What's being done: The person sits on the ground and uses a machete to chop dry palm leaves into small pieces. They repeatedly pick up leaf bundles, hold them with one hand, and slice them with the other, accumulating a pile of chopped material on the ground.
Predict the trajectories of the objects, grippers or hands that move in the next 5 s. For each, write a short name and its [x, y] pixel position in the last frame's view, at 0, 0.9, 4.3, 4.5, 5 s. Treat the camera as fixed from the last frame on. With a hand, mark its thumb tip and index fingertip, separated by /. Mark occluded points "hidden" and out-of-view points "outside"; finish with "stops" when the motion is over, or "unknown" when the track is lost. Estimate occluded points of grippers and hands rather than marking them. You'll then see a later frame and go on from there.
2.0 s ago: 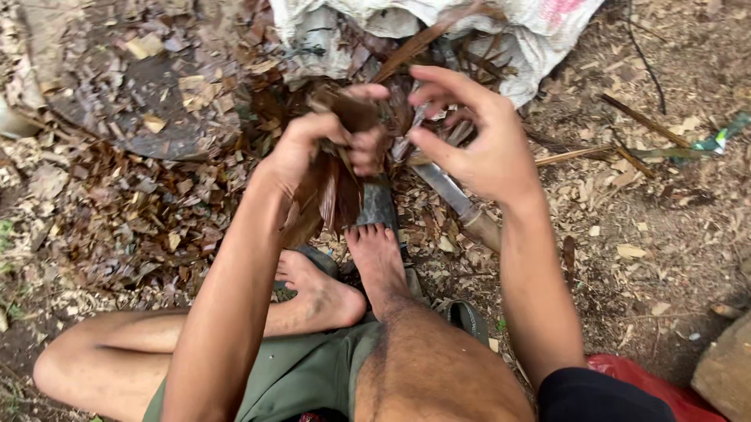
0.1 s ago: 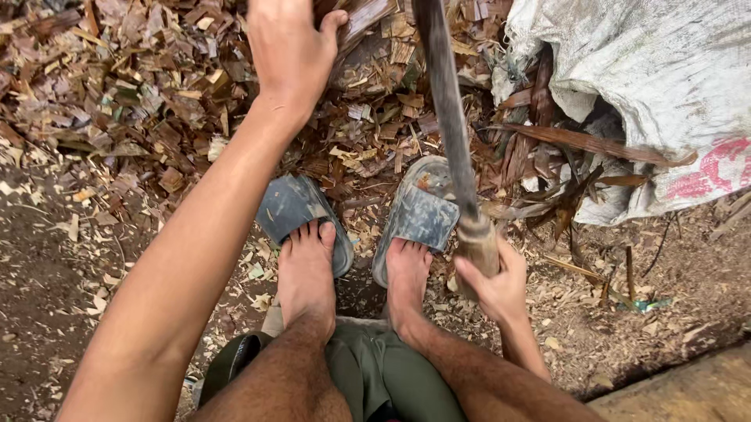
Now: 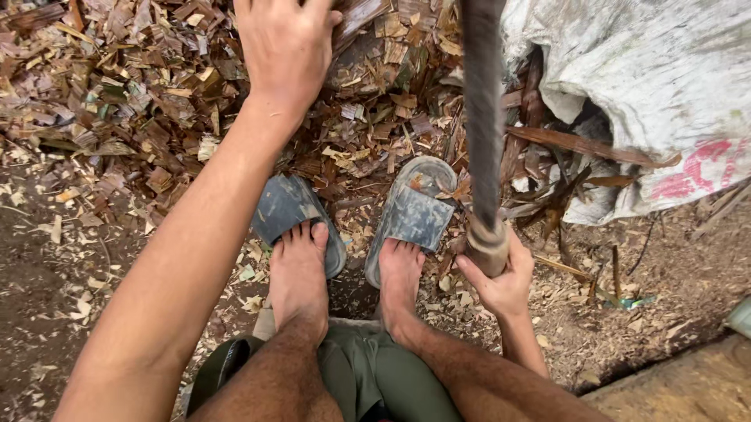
machete with wooden handle: [483, 123] [427, 97] [407, 113] [414, 122] [482, 119]
bundle of dry brown palm leaves: [353, 19] [348, 22] [344, 30] [352, 35] [348, 27]
right hand: [459, 259]/[475, 227] [436, 199]/[444, 195] [424, 227]/[436, 218] [427, 221]/[427, 219] [453, 223]/[475, 205]

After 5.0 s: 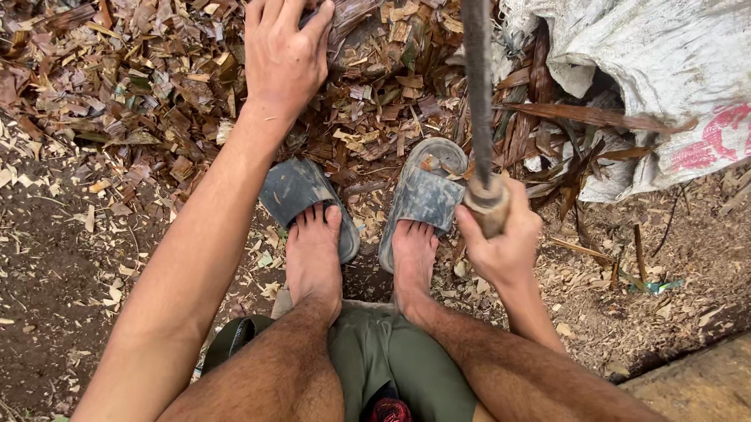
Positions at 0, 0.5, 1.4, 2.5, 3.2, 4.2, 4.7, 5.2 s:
machete with wooden handle: [479, 100] [454, 83] [480, 90] [453, 100] [467, 99] [422, 95] [431, 95] [429, 95]
left hand: [319, 25]/[322, 8] [320, 20]/[317, 17] [320, 26]/[318, 0] [315, 40]/[316, 13] [312, 59]/[313, 18] [324, 37]/[322, 20] unknown
right hand: [453, 205]/[474, 186] [464, 181]/[480, 181] [466, 199]/[478, 181] [456, 205]/[461, 197] [445, 196]/[459, 180] [436, 200]/[447, 187] [439, 192]/[445, 182] [441, 200]/[451, 185]

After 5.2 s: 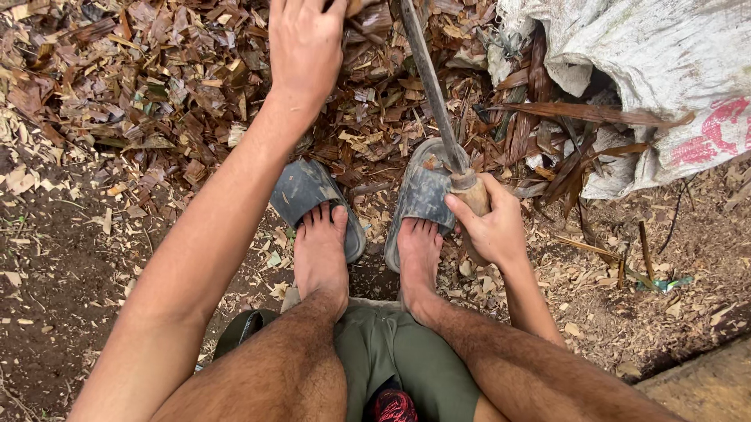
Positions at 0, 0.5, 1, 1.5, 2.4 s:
machete with wooden handle: [433, 94] [423, 96] [414, 103] [457, 108] [403, 100]
bundle of dry brown palm leaves: [343, 13] [338, 12] [358, 27] [354, 30] [344, 22]
right hand: [447, 197]/[456, 183] [439, 200]/[449, 185] [433, 204]/[443, 189] [453, 212]/[459, 201] [421, 188]/[428, 182]

